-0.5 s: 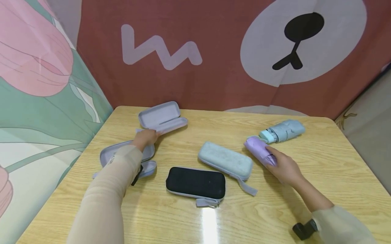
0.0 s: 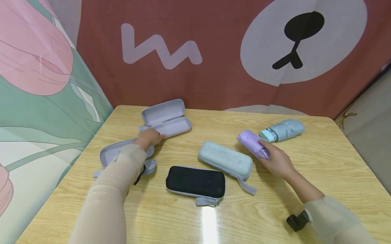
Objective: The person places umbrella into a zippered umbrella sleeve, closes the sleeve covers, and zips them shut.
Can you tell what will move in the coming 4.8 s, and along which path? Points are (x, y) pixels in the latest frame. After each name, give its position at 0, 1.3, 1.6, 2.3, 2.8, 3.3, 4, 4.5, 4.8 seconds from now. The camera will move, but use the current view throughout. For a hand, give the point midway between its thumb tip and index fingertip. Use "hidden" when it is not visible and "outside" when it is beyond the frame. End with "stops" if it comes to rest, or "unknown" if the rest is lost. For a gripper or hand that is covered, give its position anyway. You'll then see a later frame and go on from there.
pink zippered umbrella case: (167, 120) (187, 122) (192, 122) (199, 123) (203, 124) (208, 124) stops
purple folded umbrella: (258, 148) (241, 141) (239, 139) (234, 136) (230, 135) (227, 135) (220, 135) (216, 134) (212, 134)
left hand: (164, 136) (179, 136) (182, 134) (189, 134) (192, 132) (195, 133) stops
right hand: (263, 149) (246, 142) (243, 140) (238, 137) (234, 136) (230, 136) (222, 135) (218, 134) (215, 135)

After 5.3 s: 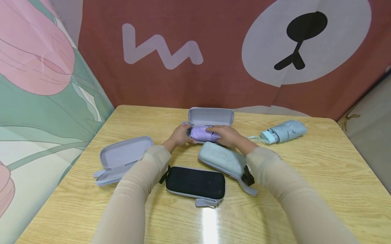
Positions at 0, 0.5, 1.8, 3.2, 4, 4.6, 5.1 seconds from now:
pink zippered umbrella case: (211, 125) (211, 125) (212, 127) (213, 127) (211, 131) (211, 133) (211, 134)
right hand: (212, 135) (210, 135) (232, 139) (235, 118) (237, 120) (233, 127) (234, 132)

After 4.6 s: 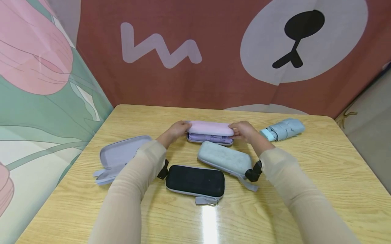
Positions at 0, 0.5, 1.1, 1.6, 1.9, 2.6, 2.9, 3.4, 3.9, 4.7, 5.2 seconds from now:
left hand: (192, 123) (193, 128) (197, 129) (203, 129) (205, 130) unknown
right hand: (232, 125) (233, 131) (231, 131) (222, 126) (220, 124) (217, 123) (217, 124) (219, 126) unknown

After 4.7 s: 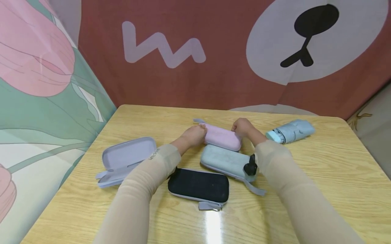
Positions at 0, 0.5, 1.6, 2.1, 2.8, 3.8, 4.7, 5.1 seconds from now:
pink zippered umbrella case: (221, 137) (221, 137) (220, 137) (219, 134) (216, 133) (217, 132) (216, 127) (216, 127)
left hand: (207, 139) (210, 136) (212, 136) (211, 135) (211, 135) (209, 136) (215, 135) (215, 135)
right hand: (235, 131) (243, 136) (247, 138) (247, 141) (240, 142) (239, 133) (226, 139) (228, 137)

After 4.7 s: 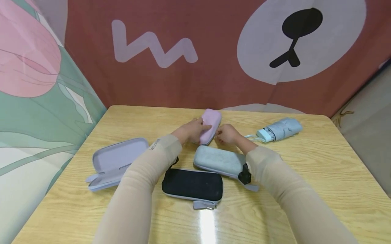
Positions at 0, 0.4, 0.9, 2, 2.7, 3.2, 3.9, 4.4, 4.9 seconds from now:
pink zippered umbrella case: (209, 127) (208, 126) (206, 127) (204, 128) (206, 136) (207, 136) (210, 137) stops
left hand: (208, 135) (208, 134) (205, 135) (210, 134) (203, 133) (201, 131) (204, 134) stops
right hand: (219, 138) (220, 136) (223, 133) (226, 140) (231, 137) (233, 138) (235, 146) (233, 151) (230, 153)

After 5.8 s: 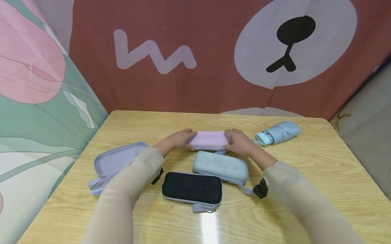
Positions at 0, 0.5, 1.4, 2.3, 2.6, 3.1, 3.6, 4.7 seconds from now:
pink zippered umbrella case: (208, 141) (206, 141) (214, 143) (222, 145) (225, 146) (230, 148) (236, 151) (243, 153)
open gray-lined umbrella case: (121, 167) (121, 167) (121, 167) (121, 167) (121, 167) (121, 167) (124, 168) (129, 164)
left hand: (197, 140) (189, 141) (165, 144) (140, 154) (133, 159) (121, 166) (112, 174) (114, 175)
right hand: (225, 141) (213, 142) (223, 144) (231, 147) (235, 148) (242, 151) (248, 153) (256, 157)

